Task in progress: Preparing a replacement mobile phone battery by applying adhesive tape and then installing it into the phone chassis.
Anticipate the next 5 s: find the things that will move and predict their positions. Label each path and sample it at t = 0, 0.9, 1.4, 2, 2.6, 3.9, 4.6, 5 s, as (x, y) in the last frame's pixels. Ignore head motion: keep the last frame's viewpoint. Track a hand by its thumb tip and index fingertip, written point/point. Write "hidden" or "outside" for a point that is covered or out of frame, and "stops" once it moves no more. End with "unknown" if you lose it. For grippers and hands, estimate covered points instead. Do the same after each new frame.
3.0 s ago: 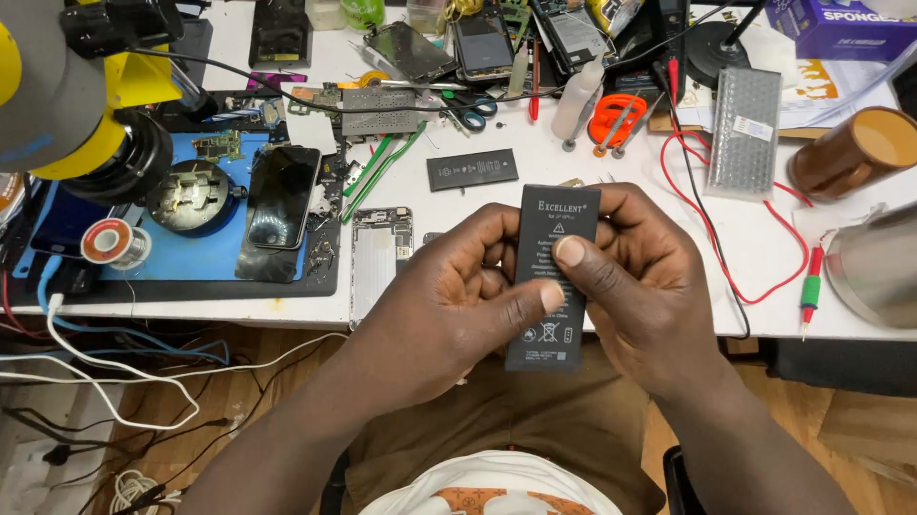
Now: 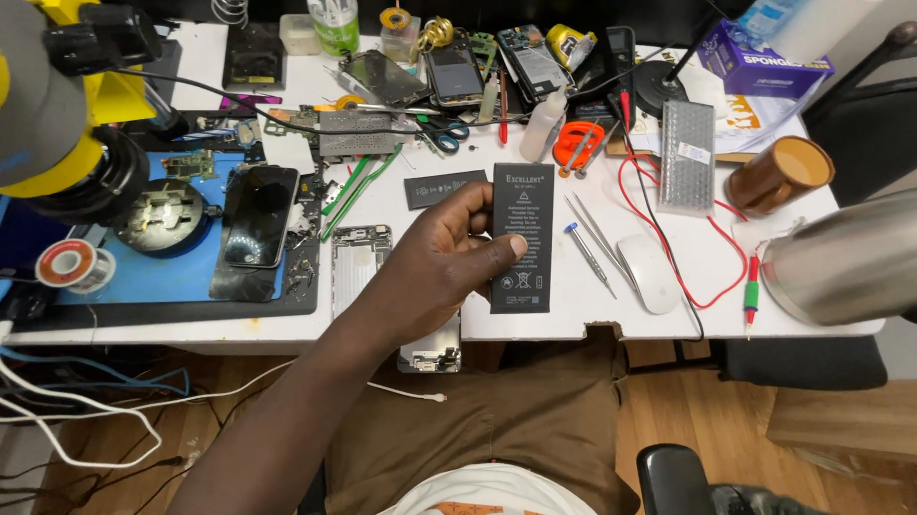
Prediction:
black Excellent phone battery: (521, 237) (550, 232) (601, 201) (591, 210) (566, 222) (552, 237) (559, 239) (541, 226)
left hand: (520, 241)/(532, 213) (513, 273)/(527, 217) (546, 287)/(529, 242) (545, 290)/(493, 199) (544, 289)/(486, 199) (535, 267)/(564, 253) (534, 286)/(560, 267) (529, 272)/(549, 250)
right hand: (890, 303)/(902, 277) (570, 211)/(577, 165) (655, 218)/(635, 93) (637, 233)/(638, 93) (606, 241)/(603, 107) (589, 176)/(570, 151) (628, 198)/(547, 136) (578, 206)/(536, 136)

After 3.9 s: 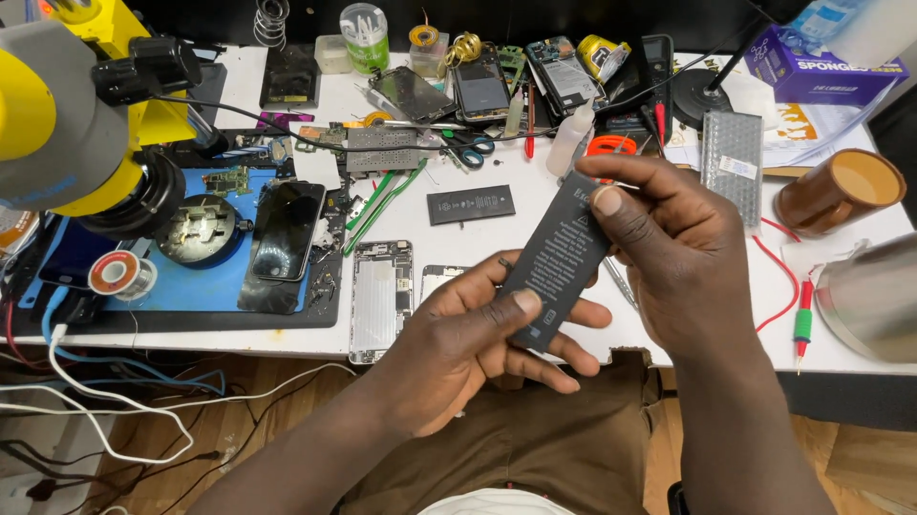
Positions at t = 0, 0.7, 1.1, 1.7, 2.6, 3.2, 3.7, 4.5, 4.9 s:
black Excellent phone battery: (559, 262) (562, 267) (545, 252) (547, 244) (591, 295) (596, 300) (569, 266) (449, 253) (478, 265)
left hand: (535, 297)/(573, 279) (532, 316)/(566, 295) (529, 301)/(555, 276) (549, 313)/(518, 213) (585, 353)/(583, 355) (592, 355)/(603, 348) (566, 318)/(568, 329) (435, 233)/(497, 234) (474, 260)/(515, 235)
right hand: (600, 198)/(583, 171) (631, 229)/(556, 157) (581, 233)/(545, 156) (590, 244)/(571, 143) (646, 178)/(574, 185) (658, 171)/(580, 232) (701, 145)/(598, 173) (512, 305)/(506, 310) (501, 315)/(484, 313)

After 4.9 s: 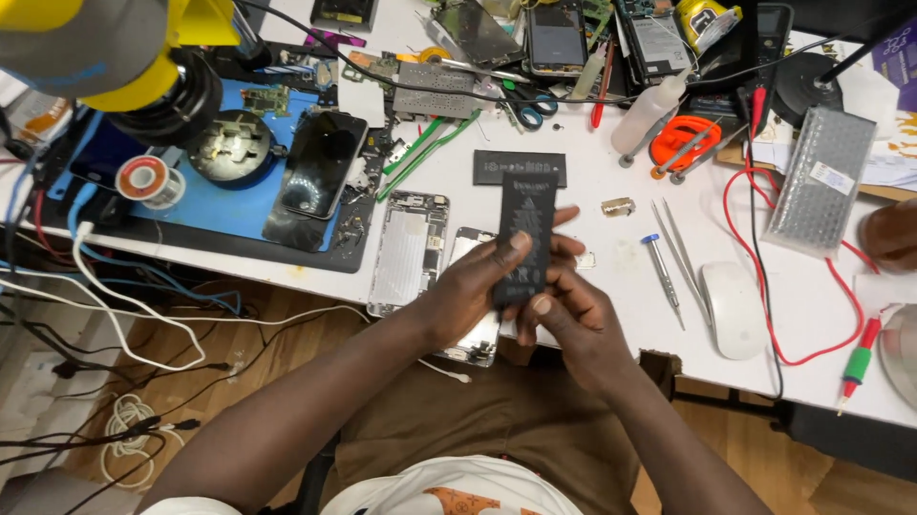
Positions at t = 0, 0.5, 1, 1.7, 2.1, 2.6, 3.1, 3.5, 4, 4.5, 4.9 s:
black Excellent phone battery: (523, 240) (516, 265) (519, 268) (526, 254) (525, 254) (525, 256) (545, 246) (544, 246) (541, 247) stops
left hand: (524, 236)/(570, 214) (495, 210)/(517, 203) (500, 208)/(526, 221) (496, 195)/(525, 210) (494, 191)/(526, 209) (497, 194)/(528, 207) (480, 198)/(488, 156) (483, 212)/(474, 152) (490, 217)/(480, 161) (477, 201)/(483, 167) (508, 203)/(523, 181)
right hand: (537, 298)/(517, 292) (529, 307)/(524, 332) (523, 321)/(522, 336) (530, 323)/(522, 331) (527, 324)/(522, 327) (521, 325)/(520, 329) (540, 313)/(531, 303) (540, 312)/(533, 303) (538, 313)/(532, 303) stops

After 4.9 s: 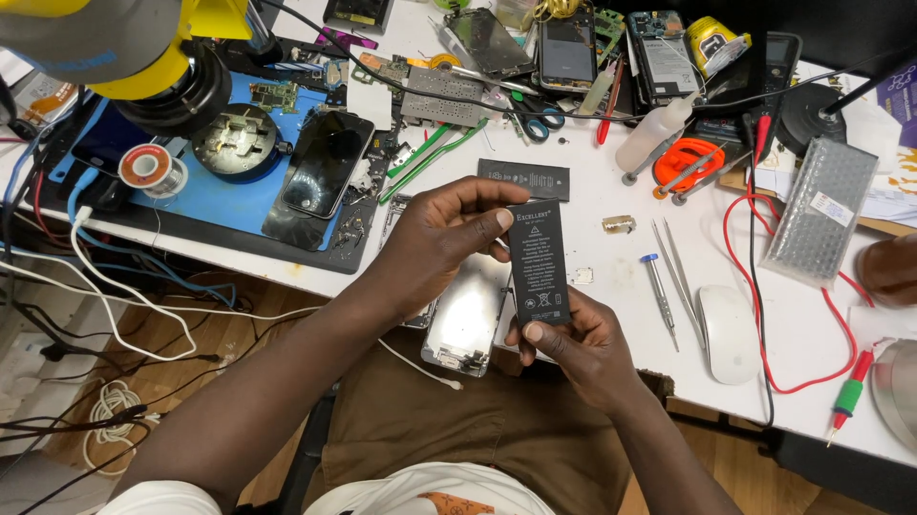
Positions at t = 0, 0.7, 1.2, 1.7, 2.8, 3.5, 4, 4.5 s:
black Excellent phone battery: (537, 265) (535, 266) (534, 265) (522, 256) (513, 250) (504, 272) stops
left hand: (510, 214)/(526, 193) (504, 213)/(521, 193) (504, 214)/(521, 196) (483, 213)/(510, 191) (495, 220)/(509, 184) (489, 249)/(527, 177) (512, 239)/(527, 175) (512, 237)/(537, 193)
right hand: (529, 330)/(523, 319) (525, 333)/(519, 323) (525, 334)/(520, 324) (535, 323)/(522, 286) (531, 317)/(548, 288) (520, 335)/(535, 269) (522, 334)/(517, 281) (519, 332)/(516, 291)

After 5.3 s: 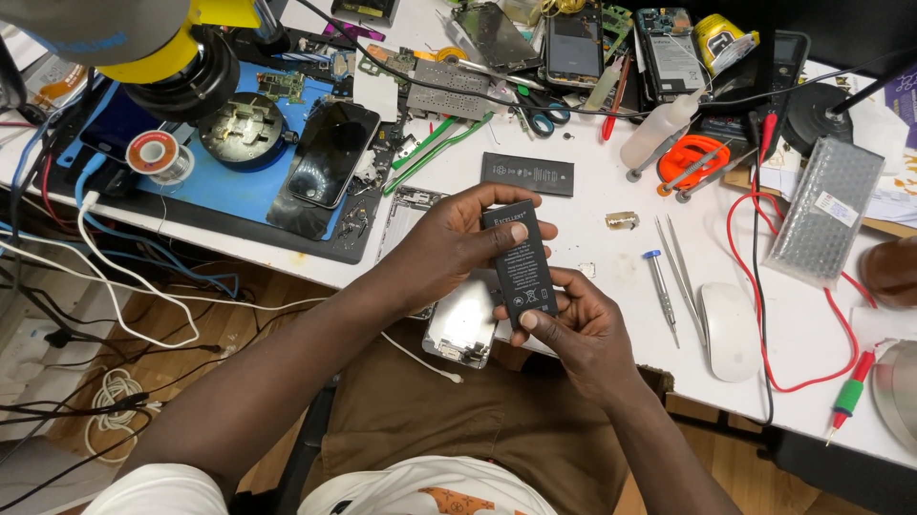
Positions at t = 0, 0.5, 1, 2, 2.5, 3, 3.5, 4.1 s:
black Excellent phone battery: (520, 266) (521, 267) (525, 267) (552, 246) stops
left hand: (521, 235)/(543, 205) (522, 235)/(544, 210) (503, 212)/(517, 218) (559, 186)/(556, 201) (568, 178)/(585, 194) (560, 180)/(594, 189) stops
right hand: (524, 321)/(523, 275) (520, 322)/(519, 279) (524, 322)/(521, 277) (539, 295)/(539, 261) (531, 308)/(538, 261) (530, 314)/(538, 259) stops

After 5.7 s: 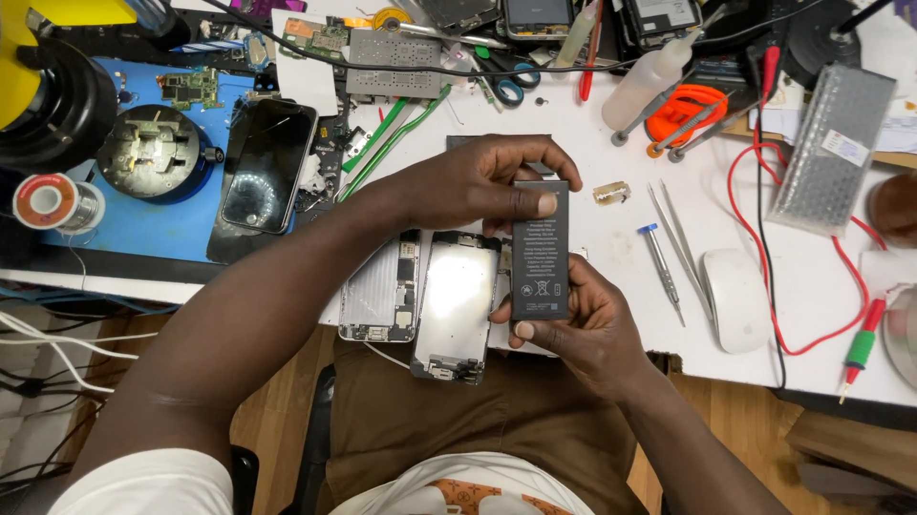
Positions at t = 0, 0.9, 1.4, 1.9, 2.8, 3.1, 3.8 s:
black Excellent phone battery: (540, 252) (506, 206) (508, 208) (494, 208) (458, 139) (471, 172) (489, 186)
roll of double-sided tape: hidden hidden hidden (843, 303) (557, 90) (564, 113) (571, 105)
left hand: (549, 202)/(576, 189) (524, 165)/(564, 141) (502, 168)/(562, 140) (535, 157)/(552, 168) (485, 22)/(544, 69) (515, 79)/(542, 131) (521, 120)/(531, 151)

